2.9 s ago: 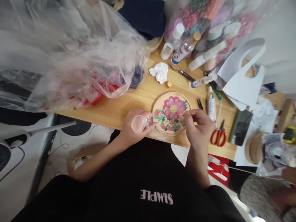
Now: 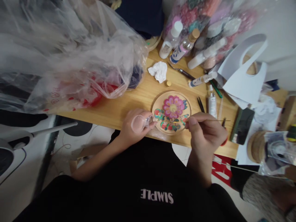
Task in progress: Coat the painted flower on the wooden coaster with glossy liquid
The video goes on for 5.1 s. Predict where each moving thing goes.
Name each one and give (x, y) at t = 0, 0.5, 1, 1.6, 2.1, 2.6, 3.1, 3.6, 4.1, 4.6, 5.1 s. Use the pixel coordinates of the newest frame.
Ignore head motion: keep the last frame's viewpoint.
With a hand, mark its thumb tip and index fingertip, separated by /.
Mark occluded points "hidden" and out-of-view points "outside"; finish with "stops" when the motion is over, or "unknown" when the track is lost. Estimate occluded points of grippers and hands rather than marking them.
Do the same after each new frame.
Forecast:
thin gold applicator tool: (206, 121) (174, 119) (184, 118) (195, 113) (193, 112) (191, 111) (191, 111) (196, 114) (210, 124) (174, 127) (173, 126)
right hand: (187, 118)/(186, 123) (167, 118)/(166, 123) (177, 116)/(175, 121) (187, 110)/(185, 115) (184, 110)/(182, 115) (183, 109)/(182, 114) (183, 110)/(181, 114) (188, 111)/(186, 116) (201, 120)/(198, 124) (169, 125)/(168, 131) (167, 125)/(166, 130)

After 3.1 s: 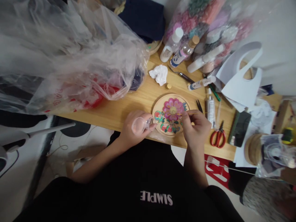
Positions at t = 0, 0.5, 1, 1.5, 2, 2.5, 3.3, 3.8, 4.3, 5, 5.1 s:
thin gold applicator tool: (191, 114) (195, 116) (209, 127) (174, 129) (173, 128) (181, 128) (190, 119) (190, 118) (188, 118) (171, 128) (171, 128)
right hand: (183, 112)/(181, 117) (188, 114)/(186, 119) (201, 123)/(198, 127) (169, 128)/(168, 133) (167, 127)/(167, 133) (174, 126)/(173, 131) (182, 116)/(180, 120) (182, 115)/(181, 119) (182, 116)/(180, 120) (165, 126)/(164, 131) (165, 126)/(165, 131)

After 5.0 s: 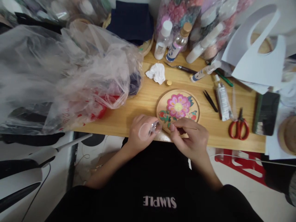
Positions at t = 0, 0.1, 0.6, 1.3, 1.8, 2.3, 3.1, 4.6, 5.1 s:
thin gold applicator tool: (178, 127) (178, 127) (182, 125) (198, 115) (196, 114) (197, 114) (179, 122) (196, 111) (195, 112)
right hand: (171, 126)/(170, 131) (171, 126)/(171, 131) (175, 124)/(175, 129) (190, 112)/(188, 117) (188, 112)/(187, 117) (189, 113)/(187, 117) (173, 121)/(172, 126) (187, 110)/(185, 115) (187, 109)/(185, 114)

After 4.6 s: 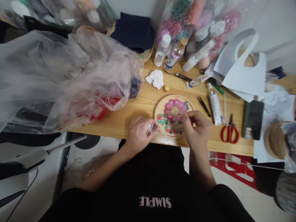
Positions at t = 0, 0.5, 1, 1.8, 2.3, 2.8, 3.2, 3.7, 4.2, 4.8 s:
thin gold applicator tool: (191, 115) (191, 116) (191, 116) (174, 123) (186, 122) (193, 117) (190, 116) stops
right hand: (183, 114)/(182, 119) (183, 113)/(182, 118) (184, 114)/(182, 119) (169, 123)/(168, 128) (178, 120)/(177, 125) (183, 115)/(182, 119) (182, 115)/(181, 119) stops

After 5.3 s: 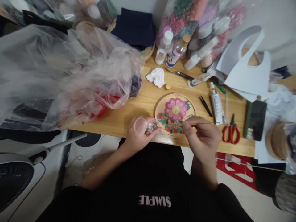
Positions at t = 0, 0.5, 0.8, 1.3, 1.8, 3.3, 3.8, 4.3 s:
thin gold applicator tool: (194, 125) (175, 124) (177, 124) (178, 123) (178, 123) (190, 114) (191, 115) (196, 116)
right hand: (182, 123)/(181, 127) (170, 122)/(169, 128) (171, 122)/(170, 128) (172, 121)/(171, 126) (172, 121)/(171, 127) (182, 113)/(180, 117) (182, 113)/(181, 117) (186, 114)/(184, 119)

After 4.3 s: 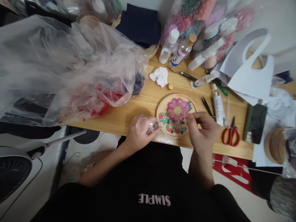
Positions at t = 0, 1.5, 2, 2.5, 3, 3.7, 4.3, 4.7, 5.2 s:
thin gold applicator tool: (199, 117) (179, 123) (178, 123) (178, 123) (199, 119) (194, 115) (193, 115) (192, 115) (197, 116)
right hand: (188, 115)/(186, 120) (173, 123)/(171, 126) (172, 123)/(170, 126) (173, 122)/(171, 126) (189, 117)/(187, 121) (185, 113)/(184, 117) (185, 112)/(184, 117) (184, 112)/(182, 116) (187, 114)/(186, 118)

